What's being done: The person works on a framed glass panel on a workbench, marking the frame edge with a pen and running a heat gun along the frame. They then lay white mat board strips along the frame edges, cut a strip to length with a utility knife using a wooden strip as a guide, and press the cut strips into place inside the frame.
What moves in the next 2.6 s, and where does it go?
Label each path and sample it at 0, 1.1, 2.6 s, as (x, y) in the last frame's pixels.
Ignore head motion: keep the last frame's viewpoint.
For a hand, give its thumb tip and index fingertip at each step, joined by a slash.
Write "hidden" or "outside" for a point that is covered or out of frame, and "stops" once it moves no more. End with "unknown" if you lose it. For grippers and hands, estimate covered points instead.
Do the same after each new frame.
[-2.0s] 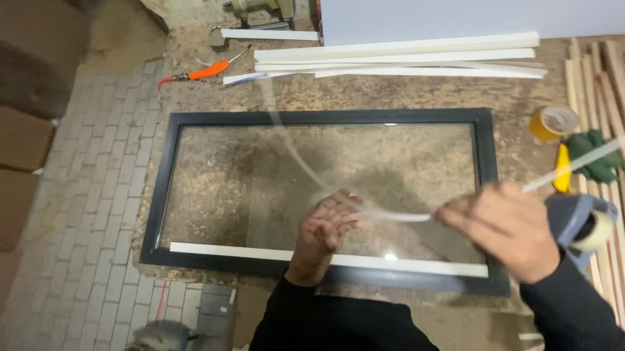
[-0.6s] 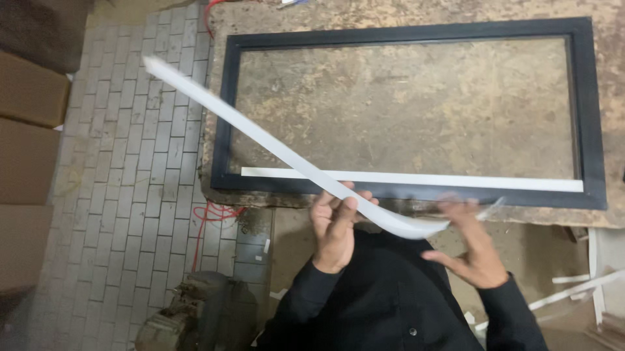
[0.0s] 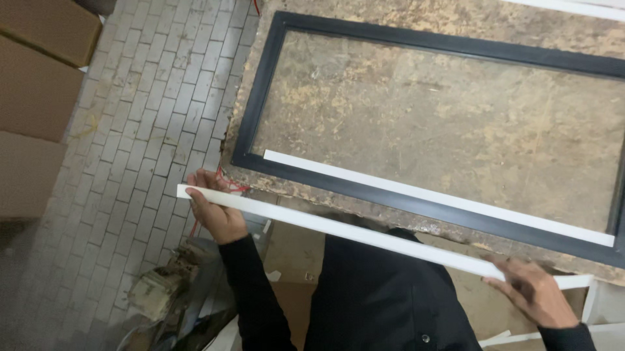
white mat board strip: (376, 240) (411, 192) (413, 196)
left hand: (190, 187)/(191, 171) (288, 165)/(280, 150) (277, 166)/(261, 154)
right hand: (489, 283)/(492, 259) (474, 216)/(474, 195) (476, 237)/(494, 218)

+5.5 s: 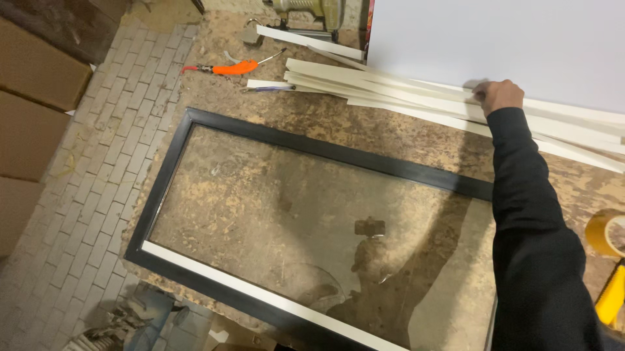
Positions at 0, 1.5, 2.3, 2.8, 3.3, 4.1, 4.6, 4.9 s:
white mat board strip: (459, 95) (255, 312) (289, 268) (314, 213) (337, 209) (343, 167) (343, 168) (350, 168)
right hand: (472, 85)/(472, 85) outside outside (490, 233)/(488, 218) (437, 253)/(472, 234) (449, 218)/(486, 203) (492, 184)/(510, 174) (507, 123)/(506, 113)

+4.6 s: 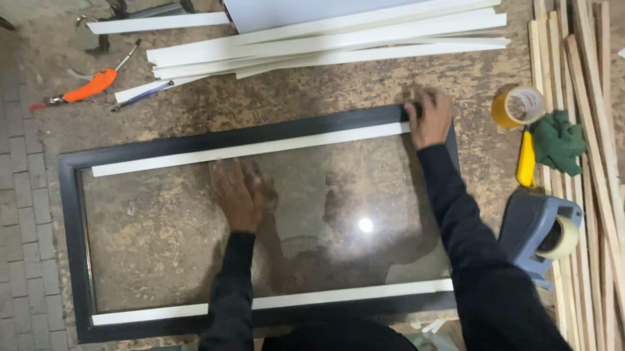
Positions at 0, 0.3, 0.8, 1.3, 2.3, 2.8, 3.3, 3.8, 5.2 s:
white mat board strip: hidden hidden (360, 42) (374, 26) (381, 17) (386, 69) (305, 225) (257, 169) (257, 148)
left hand: (258, 180)/(236, 160) (243, 255)/(226, 236) (175, 346)/(155, 342) (186, 333)/(165, 327) (209, 329)/(195, 318) (261, 281)/(256, 259) (146, 257)/(165, 220) (141, 183)/(149, 183) (123, 176)/(102, 165)
right hand: (405, 104)/(416, 87) (397, 38)/(391, 29) (387, 31)/(393, 27) (402, 16)/(411, 13) outside (404, 76)/(417, 64) (352, 233)/(358, 216) (328, 181)/(324, 160) (340, 147)/(359, 126)

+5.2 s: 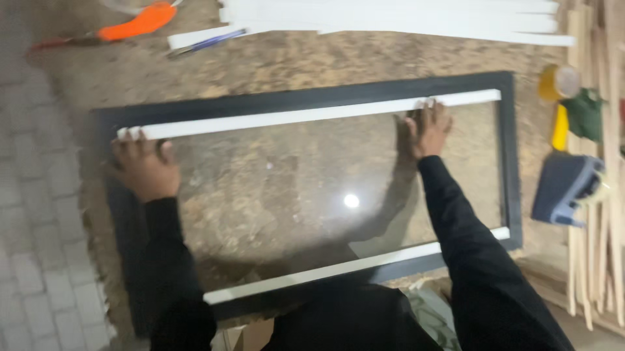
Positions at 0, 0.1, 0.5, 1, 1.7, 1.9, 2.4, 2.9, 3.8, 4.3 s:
yellow utility knife: (561, 128) (561, 128) (561, 128) (561, 128) (561, 128) (561, 128) (561, 128) (561, 128) (561, 128) (553, 114)
left hand: (167, 141)/(139, 127) (165, 141)/(136, 130) (162, 143)/(136, 132) (164, 143)/(136, 132) (164, 145)/(131, 131) (165, 145)/(132, 131) (163, 142)/(130, 130) (159, 136)/(125, 129) (249, 223)/(227, 221) (347, 283)/(318, 272)
right hand: (404, 115)/(424, 95) (405, 116)/(428, 96) (401, 117)/(428, 97) (436, 100)/(469, 88) (460, 95)/(486, 88) (460, 97)/(486, 88) (459, 95)/(486, 86) (462, 91)/(490, 83) (533, 124)/(552, 120) (541, 106)/(559, 102)

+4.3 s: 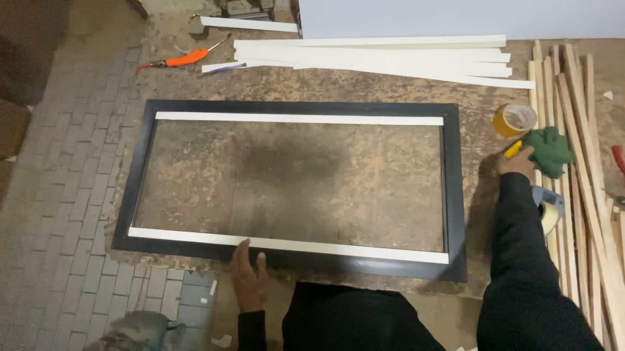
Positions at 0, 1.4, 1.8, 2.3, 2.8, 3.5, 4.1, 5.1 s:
yellow utility knife: (514, 149) (354, 250) (365, 238) (379, 269) (327, 262) (246, 238) (236, 232) (263, 195)
short wooden strip: hidden outside (616, 233) (440, 215) (352, 186) (255, 192) (245, 187) (269, 151)
left hand: (262, 252)/(248, 241) (354, 236)/(351, 222) (370, 239)/(366, 224) (398, 281)/(394, 249) (345, 257)/(335, 234) (256, 238)/(249, 225) (246, 232)/(239, 219) (268, 198)/(262, 181)
right hand: (501, 141)/(525, 140) (613, 241)/(623, 237) outside (449, 215)/(474, 177) (355, 183)/(364, 155) (304, 125)/(303, 120) (313, 123)/(312, 122) (280, 146)/(282, 125)

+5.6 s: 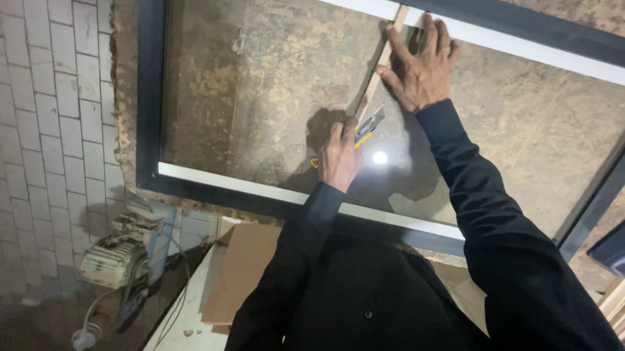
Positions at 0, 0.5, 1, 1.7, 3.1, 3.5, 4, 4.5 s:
yellow utility knife: (360, 139) (362, 141) (365, 138) (359, 103) (384, 37) (384, 36) (385, 37) (387, 31)
short wooden strip: (378, 73) (373, 72) (378, 66) (383, 67) (392, 54) (394, 34) (395, 28) (396, 24)
left hand: (355, 144)/(353, 120) (362, 143)/(353, 124) (363, 142)/(356, 120) (358, 119)/(341, 75) (385, 57)/(376, 31) (385, 55)/(375, 29) (387, 63)/(375, 33) (386, 54)/(377, 30)
right hand: (374, 72)/(391, 26) (376, 72)/(397, 23) (375, 78)/(396, 26) (374, 94)/(396, 30) (384, 104)/(393, 35) (390, 107)/(394, 37) (387, 107)/(393, 35) (386, 104)/(393, 34)

